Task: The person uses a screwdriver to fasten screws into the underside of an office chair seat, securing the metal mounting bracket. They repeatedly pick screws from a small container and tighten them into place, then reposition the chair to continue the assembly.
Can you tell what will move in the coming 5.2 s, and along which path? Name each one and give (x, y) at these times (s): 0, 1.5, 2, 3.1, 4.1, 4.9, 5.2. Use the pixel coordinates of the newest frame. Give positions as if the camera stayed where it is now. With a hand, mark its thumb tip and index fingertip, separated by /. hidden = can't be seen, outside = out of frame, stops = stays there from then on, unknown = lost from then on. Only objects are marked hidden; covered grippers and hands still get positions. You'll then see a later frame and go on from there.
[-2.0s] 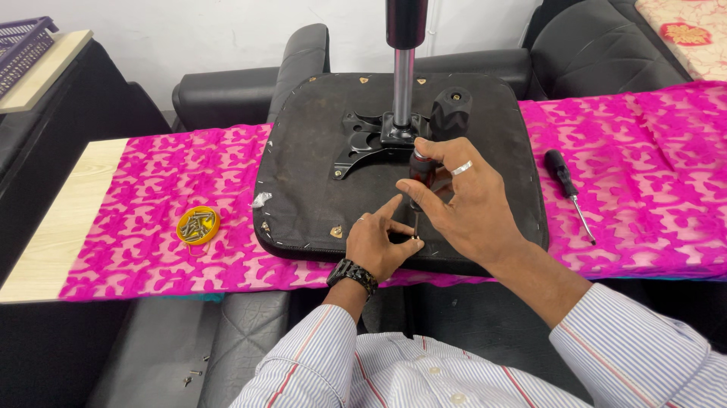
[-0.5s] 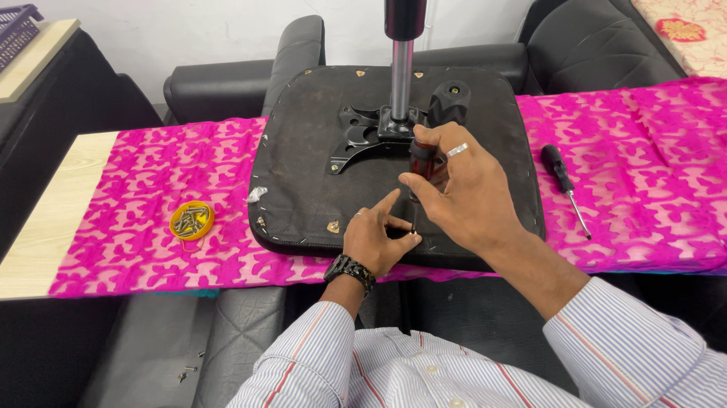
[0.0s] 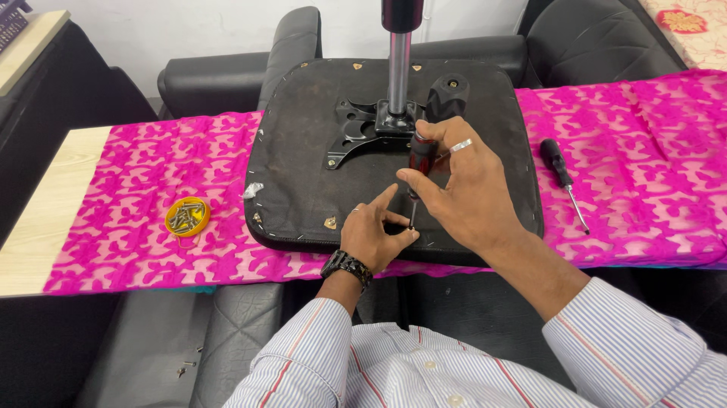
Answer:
right hand: (408, 174)/(423, 129) (414, 167)/(433, 126) (409, 163)/(426, 123) (420, 160)/(434, 114) (398, 165)/(408, 127) (396, 173)/(416, 137) (399, 169)/(418, 137)

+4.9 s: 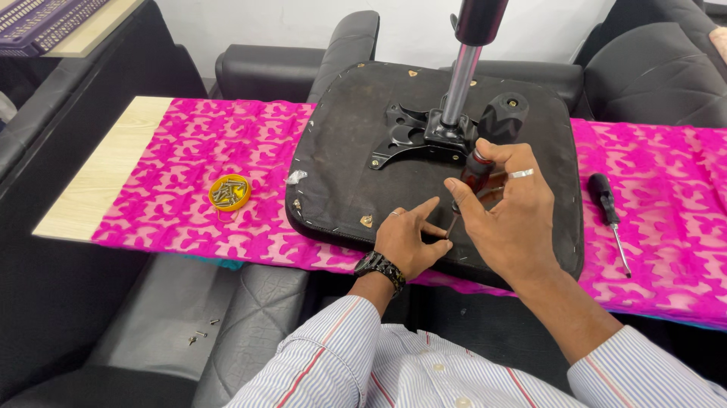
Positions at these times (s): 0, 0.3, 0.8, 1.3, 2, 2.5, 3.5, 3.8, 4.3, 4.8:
red and black handled screwdriver: (469, 184) (471, 184) (467, 182) (472, 178) (489, 184) (484, 187) (474, 177) (483, 181) (482, 175) (483, 183)
right hand: (452, 183)/(481, 150) (456, 179)/(482, 150) (457, 176)/(475, 144) (462, 174)/(482, 141) (475, 183)/(508, 150) (467, 184)/(496, 151) (461, 178)/(483, 142) (470, 179)/(495, 150) (474, 172)/(502, 132) (476, 189)/(502, 151)

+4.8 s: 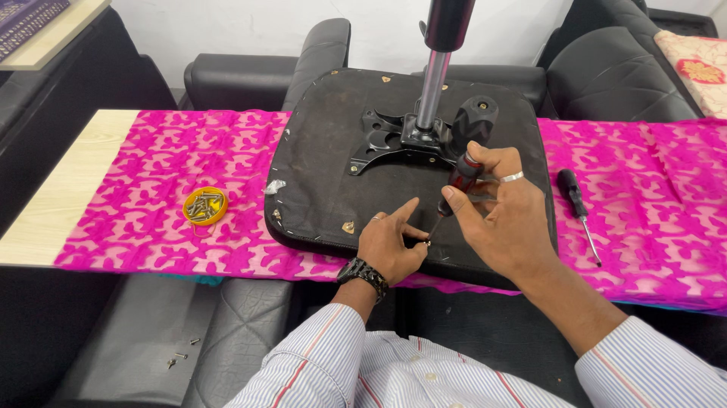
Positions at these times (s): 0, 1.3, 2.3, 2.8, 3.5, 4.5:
red and black handled screwdriver: (457, 185) (483, 172) (496, 254) (490, 252) (448, 233) (284, 190)
left hand: (420, 246)/(412, 198) (422, 244)/(410, 201) (421, 242)/(411, 201) (419, 240)/(412, 204) (420, 209)/(407, 190) (296, 199)/(286, 179)
right hand: (450, 191)/(473, 153) (484, 146)/(520, 112) (450, 231)/(464, 214) (444, 230)/(461, 211) (428, 196)/(441, 186) (415, 212)/(420, 204)

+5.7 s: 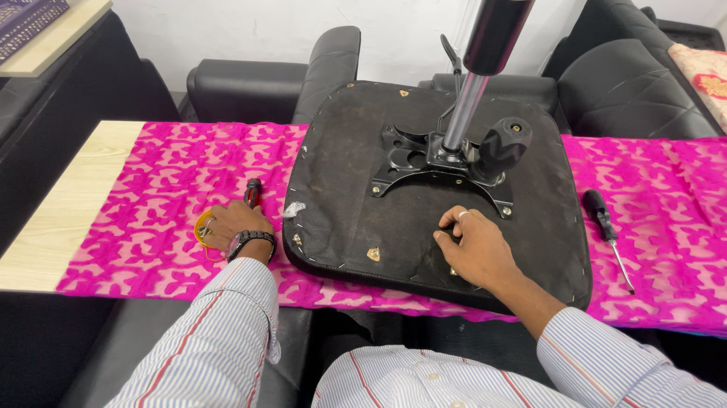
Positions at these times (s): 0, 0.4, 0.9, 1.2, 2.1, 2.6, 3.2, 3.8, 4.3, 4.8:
red and black handled screwdriver: (251, 204) (247, 220) stops
left hand: (260, 211)/(239, 214) (293, 176)/(280, 173) (429, 268)/(407, 226) (430, 279)/(396, 234) (408, 299)/(392, 252) (399, 296)/(392, 256) (405, 292)/(394, 278) (339, 211)/(323, 200) (309, 196)/(284, 192) (306, 191)/(288, 195)
right hand: (438, 238)/(445, 231) (437, 238)/(445, 232) (440, 240)/(449, 232) (439, 244)/(447, 229) (443, 281)/(446, 253) (442, 277)/(446, 252) (433, 269)/(445, 253) (450, 153)/(472, 135) (451, 65)/(457, 92) (443, 74)/(455, 87)

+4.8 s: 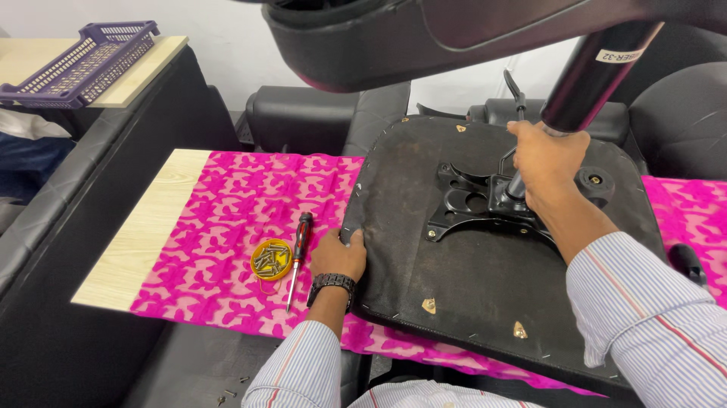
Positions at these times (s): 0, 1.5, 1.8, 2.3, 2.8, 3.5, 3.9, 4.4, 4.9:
black office chair seat with metal bracket and gas lift column: (509, 232) (503, 227) (503, 229) (508, 233) (516, 237) (522, 236) (524, 245) (507, 250) (507, 252)
left hand: (359, 232)/(339, 232) (357, 226)/(336, 227) (357, 227)/(336, 228) (360, 223)/(336, 231) (357, 217)/(344, 251) (435, 313)/(428, 327) (419, 308)/(423, 308) (443, 350)/(440, 349) (446, 350)/(440, 360)
right hand: (514, 122)/(528, 138) (510, 121)/(524, 137) (510, 125)/(524, 141) (514, 125)/(530, 138) (527, 108)/(545, 115) (582, 46)/(650, 35) (540, 69)/(595, 57) (492, 100)/(532, 100) (511, 104)/(564, 91)

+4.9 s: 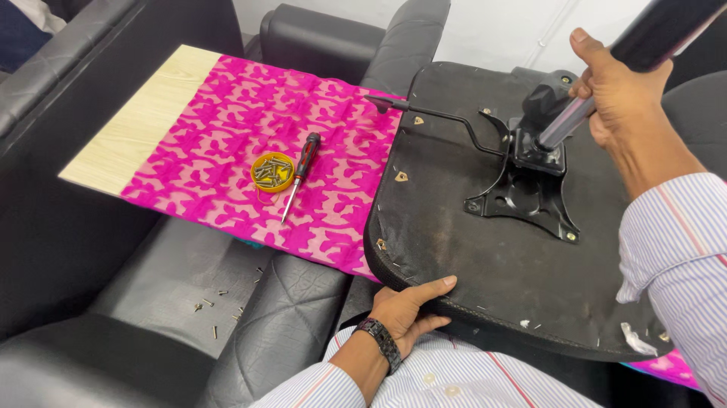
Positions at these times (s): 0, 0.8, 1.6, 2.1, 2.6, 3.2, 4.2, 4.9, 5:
red and black handled screwdriver: (301, 170) (301, 170) (301, 170) (301, 170) (301, 170) (310, 177) (414, 209) (431, 224) (431, 224)
left hand: (449, 278)/(437, 292) (468, 288)/(451, 330) (498, 250)/(486, 231) (499, 248)/(483, 231) (390, 194)/(386, 195) (309, 208)/(300, 211) (380, 239)/(381, 244) (295, 171)/(292, 173) (294, 176)/(294, 172)
right hand: (578, 38)/(635, 39) (548, 168)/(561, 167) (695, 261)/(697, 265) (697, 283)/(715, 293) (523, 214)/(553, 193) (511, 213)/(533, 198) (412, 195)/(413, 192) (422, 210)/(429, 208) (423, 210)/(430, 206)

